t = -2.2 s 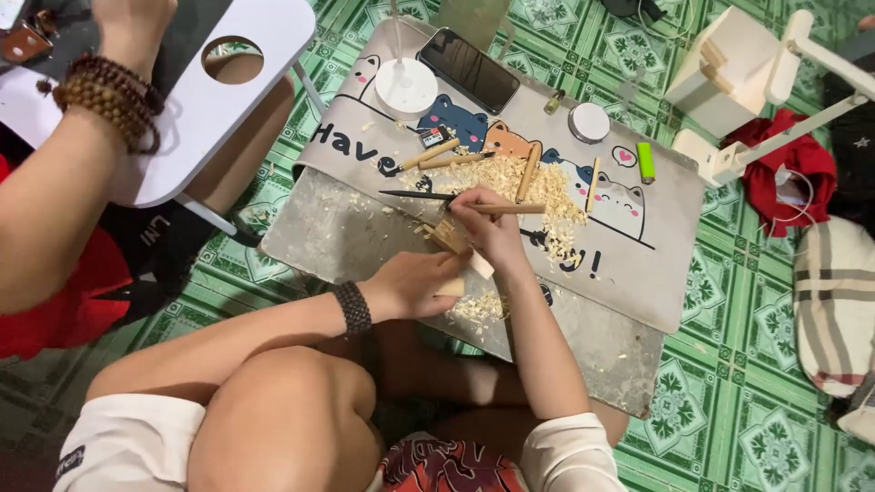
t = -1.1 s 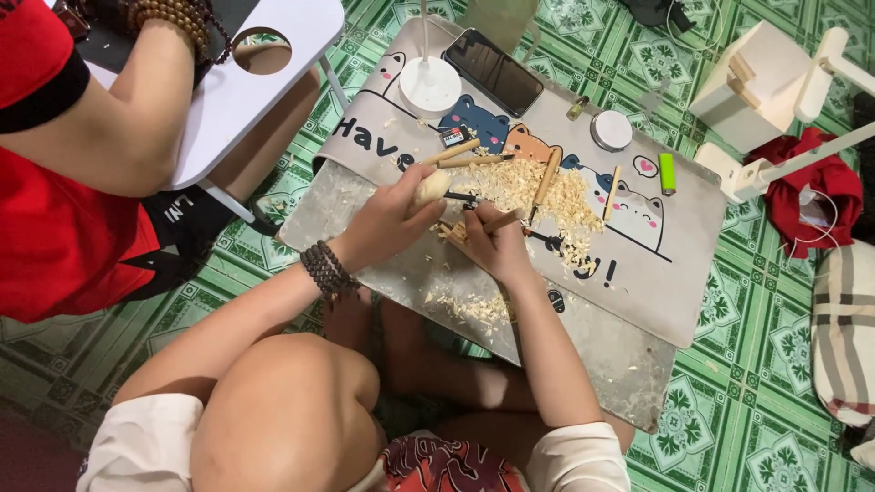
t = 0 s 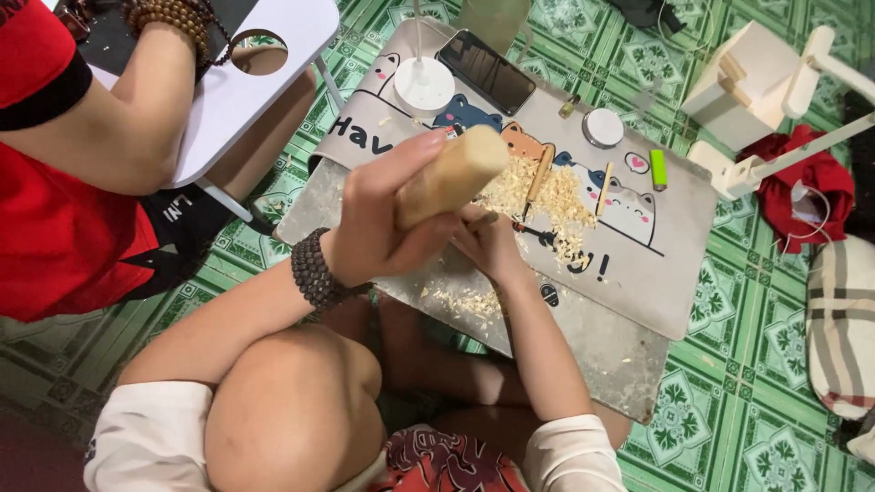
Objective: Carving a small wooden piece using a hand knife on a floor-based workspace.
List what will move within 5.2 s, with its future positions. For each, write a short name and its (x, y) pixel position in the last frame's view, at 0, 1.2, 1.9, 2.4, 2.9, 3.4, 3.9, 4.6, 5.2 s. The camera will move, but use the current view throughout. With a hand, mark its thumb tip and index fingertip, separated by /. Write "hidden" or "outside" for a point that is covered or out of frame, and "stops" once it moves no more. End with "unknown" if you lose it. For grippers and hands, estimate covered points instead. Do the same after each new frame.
pale wooden stick mallet: (451, 176) (522, 200) (445, 189) (408, 191) (413, 198) (406, 199) stops
wooden-handled carving chisel: (484, 221) hidden (490, 233) (492, 229) (493, 225) (484, 232) (477, 242) (464, 254) (465, 250)
left hand: (459, 223)/(436, 133) (518, 242)/(546, 201) (449, 206)/(445, 177) (415, 199)/(410, 177) (416, 210)/(415, 189) (412, 211)/(412, 187) (411, 206)/(412, 179) (405, 211)/(409, 186) (408, 212)/(409, 189)
right hand: (444, 223)/(462, 239) (454, 228)/(467, 244) (451, 226)/(460, 238) (443, 226)/(447, 232) (457, 214)/(460, 222) (445, 223)/(450, 226) (444, 219)/(440, 208) (439, 231)/(444, 220) (440, 236)/(443, 220)

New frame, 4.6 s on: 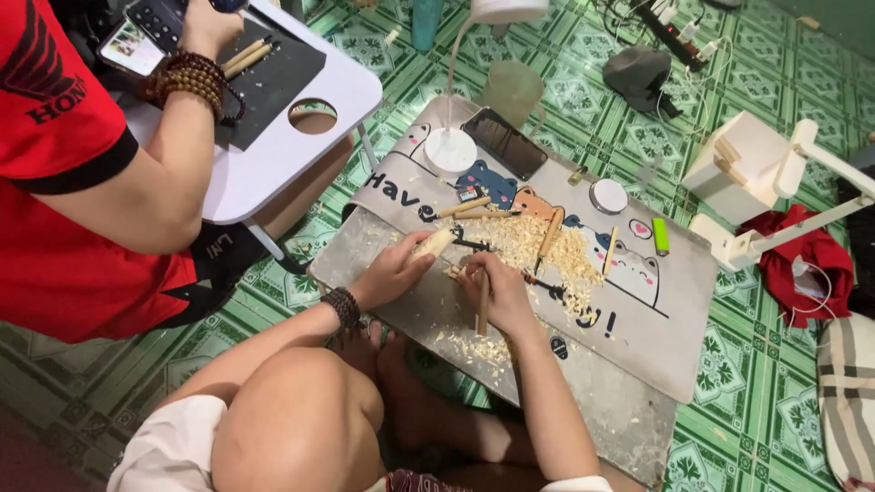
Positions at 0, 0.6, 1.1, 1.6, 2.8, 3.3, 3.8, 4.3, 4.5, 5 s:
pale wooden stick mallet: (431, 246) (430, 249) (428, 249) (425, 250) (397, 261) (395, 262) (396, 262) (397, 263) (390, 264) (424, 252)
wooden-handled carving chisel: (483, 301) (483, 297) (483, 294) (475, 305) (507, 273) (494, 281) (488, 290) (483, 294) (488, 294) (512, 280)
small carved wooden block: (458, 275) (458, 275) (458, 275) (458, 275) (478, 294) (473, 301) (475, 312) (477, 317) (479, 316) (465, 298)
left hand: (432, 258)/(436, 236) (434, 259)/(436, 239) (435, 256)/(435, 236) (433, 258)/(433, 237) (455, 278)/(455, 269) (450, 286)/(447, 278) (460, 295)/(443, 284) (463, 299)/(446, 287) (459, 290)/(447, 274) (411, 267)/(424, 244)
right hand: (460, 278)/(466, 268) (461, 282)/(465, 268) (459, 288)/(470, 272) (457, 277)/(463, 273) (477, 261)/(483, 247) (464, 291)/(477, 257) (456, 302)/(470, 271) (452, 311)/(463, 279) (456, 296)/(466, 267) (468, 271)/(465, 280)

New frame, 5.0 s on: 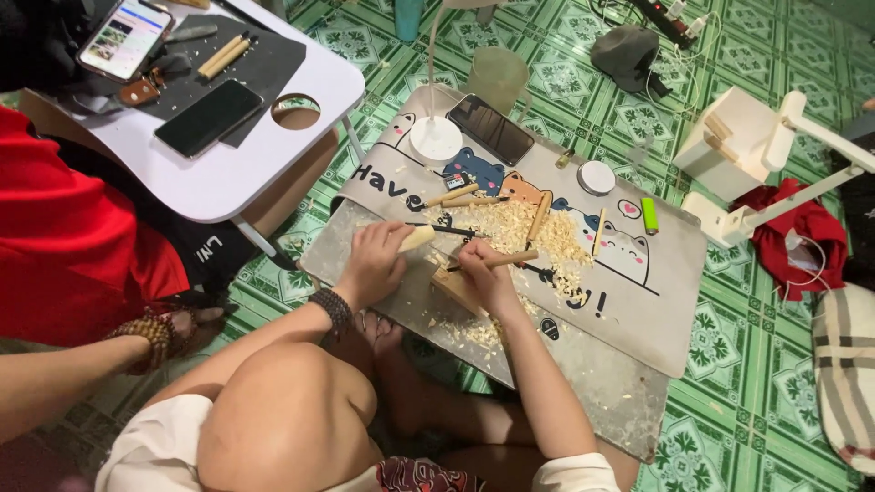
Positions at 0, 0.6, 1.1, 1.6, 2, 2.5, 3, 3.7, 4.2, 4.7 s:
wooden-handled carving chisel: (500, 261) (493, 258) (489, 259) (492, 262) (486, 268) (502, 258) (487, 264) stops
left hand: (401, 254)/(413, 231) (397, 250)/(400, 218) stops
right hand: (457, 254)/(454, 264) (458, 246)/(453, 269) (457, 248)/(454, 271) (466, 243)/(460, 267) (458, 251)/(458, 262) (463, 242)/(461, 262) (452, 252)/(460, 280) (448, 254)/(453, 274) (442, 262)/(450, 278) (446, 261)/(451, 282)

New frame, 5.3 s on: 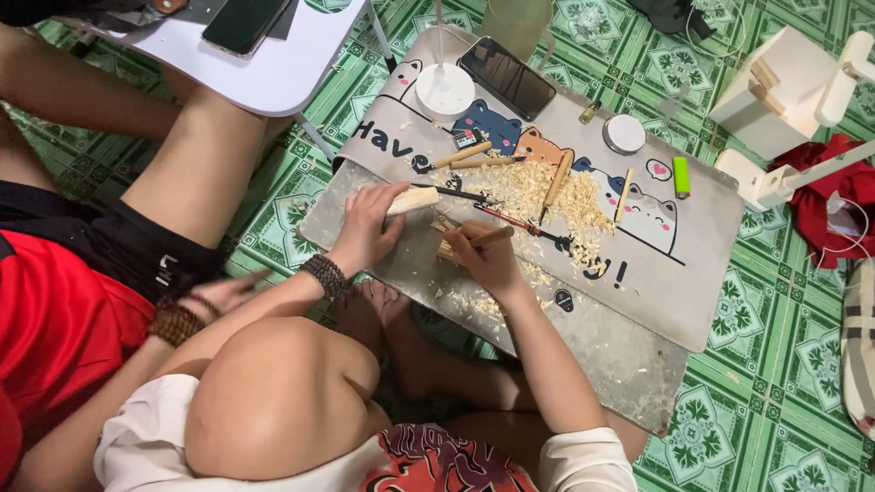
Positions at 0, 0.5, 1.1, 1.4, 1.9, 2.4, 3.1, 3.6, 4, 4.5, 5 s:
pale wooden stick mallet: (412, 200) (411, 200) (499, 192) (497, 205) (481, 224) (482, 222) (474, 228) (474, 227) (477, 220) (477, 220) (482, 189)
wooden-handled carving chisel: (488, 238) (489, 237) (476, 253) hidden hidden hidden hidden hidden hidden hidden hidden
left hand: (401, 221)/(408, 187) (402, 220)/(409, 186) (484, 228)/(498, 188) (468, 243)/(502, 209) (461, 250)/(494, 206) (466, 259)/(487, 213) (457, 251)/(493, 216) (456, 250)/(489, 210) (460, 244)/(490, 203) (461, 245)/(489, 203) (456, 240)/(469, 204)
right hand: (450, 233)/(457, 253) (449, 236)/(458, 254) (448, 248)/(471, 261) (447, 247)/(468, 264) (449, 237)/(465, 257) (435, 242)/(468, 258) (430, 250)/(462, 263) (479, 286)/(505, 294) (484, 296)/(511, 303) (425, 229)/(458, 240) (444, 239)/(469, 260)

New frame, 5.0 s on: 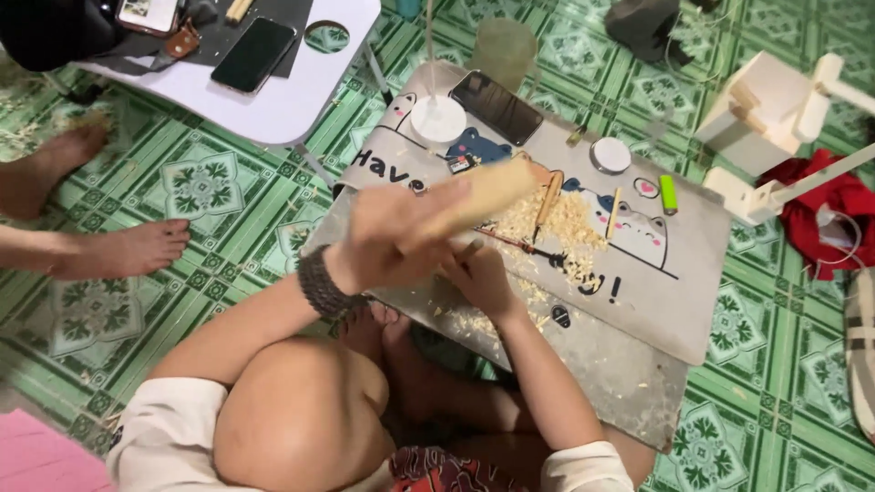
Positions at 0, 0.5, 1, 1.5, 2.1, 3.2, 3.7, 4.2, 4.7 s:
pale wooden stick mallet: (472, 202) (477, 226) (422, 231) stops
left hand: (449, 251)/(459, 216) (460, 248)/(494, 210) (413, 250)/(423, 217) (414, 256)/(428, 219) (410, 256)/(422, 219) (408, 254)/(418, 215) (408, 253)/(416, 213) stops
right hand: (441, 255)/(466, 275) (439, 248)/(466, 274) (437, 247)/(456, 268) (438, 252)/(451, 267) (441, 250)/(454, 270) (440, 252)/(451, 270) (439, 254)/(448, 269) (440, 251)/(449, 269) (438, 244)/(439, 250)

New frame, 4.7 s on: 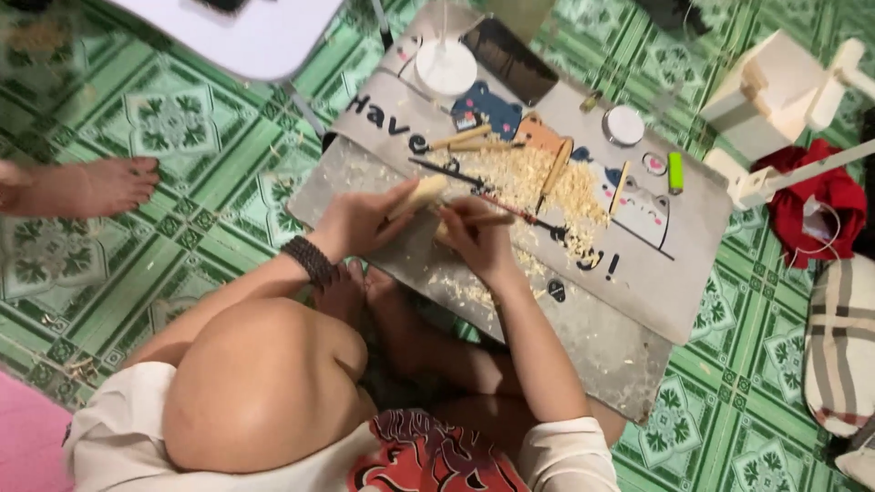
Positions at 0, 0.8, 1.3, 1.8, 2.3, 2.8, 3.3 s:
wooden-handled carving chisel: (485, 220) (495, 231) (490, 233) (490, 236) (497, 235) (495, 237) (487, 241)
right hand: (442, 211)/(442, 218) (460, 201)/(453, 215) (452, 206)/(451, 232) stops

